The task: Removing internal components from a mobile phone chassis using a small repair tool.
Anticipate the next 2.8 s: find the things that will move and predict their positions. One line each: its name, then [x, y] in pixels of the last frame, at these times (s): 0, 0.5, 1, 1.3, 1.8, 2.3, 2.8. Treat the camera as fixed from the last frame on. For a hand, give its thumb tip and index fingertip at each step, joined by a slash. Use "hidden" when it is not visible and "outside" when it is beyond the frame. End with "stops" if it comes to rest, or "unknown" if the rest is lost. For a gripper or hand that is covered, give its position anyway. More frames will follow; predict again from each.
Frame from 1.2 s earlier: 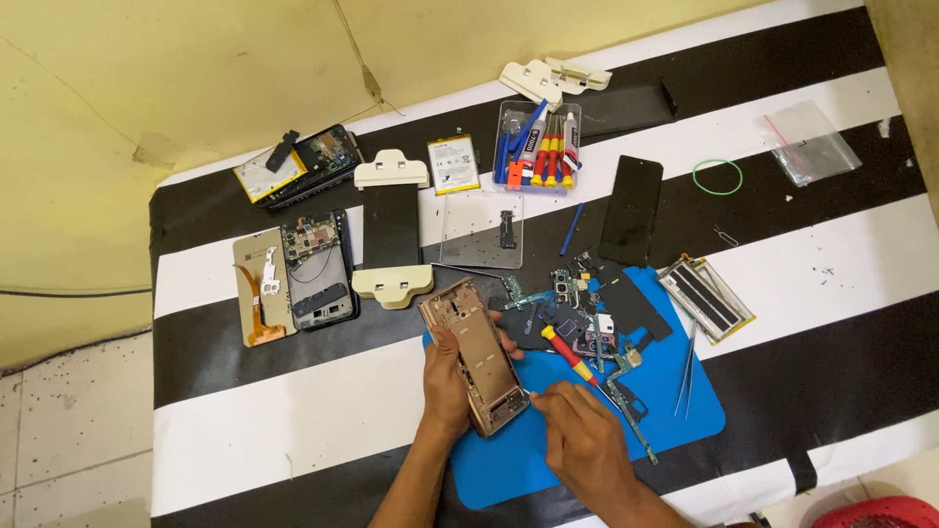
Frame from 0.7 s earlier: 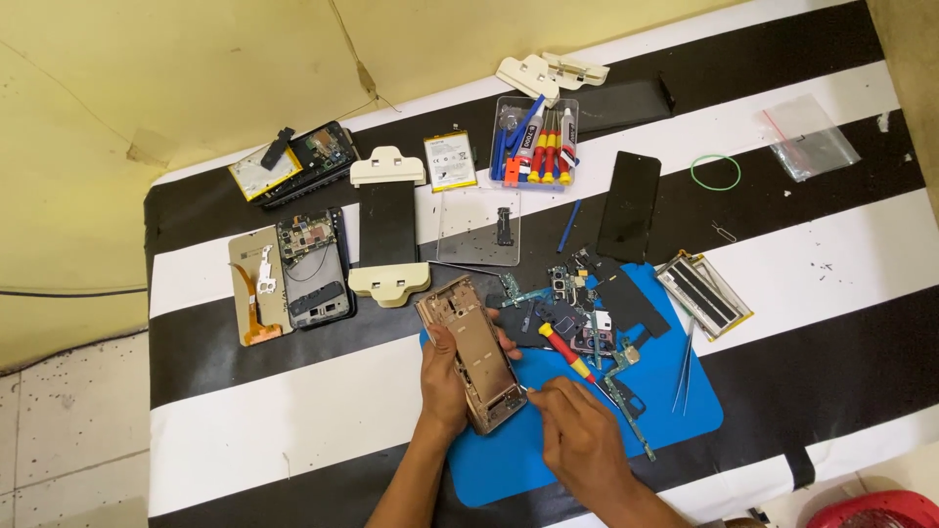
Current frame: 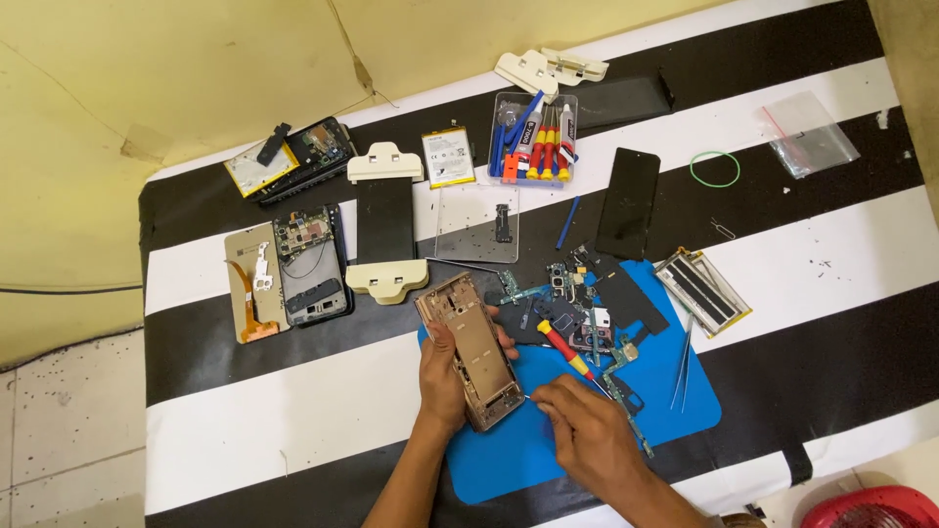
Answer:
small thin repair tool: [533, 400] [533, 402] [534, 402] [534, 402] [529, 383] [521, 360] [525, 352]
right hand: [544, 405]/[531, 394] [544, 405]/[531, 400] [542, 402]/[532, 399] [542, 401]/[532, 397] [533, 386]/[524, 382] [525, 361]/[516, 358] [523, 353]/[514, 351]

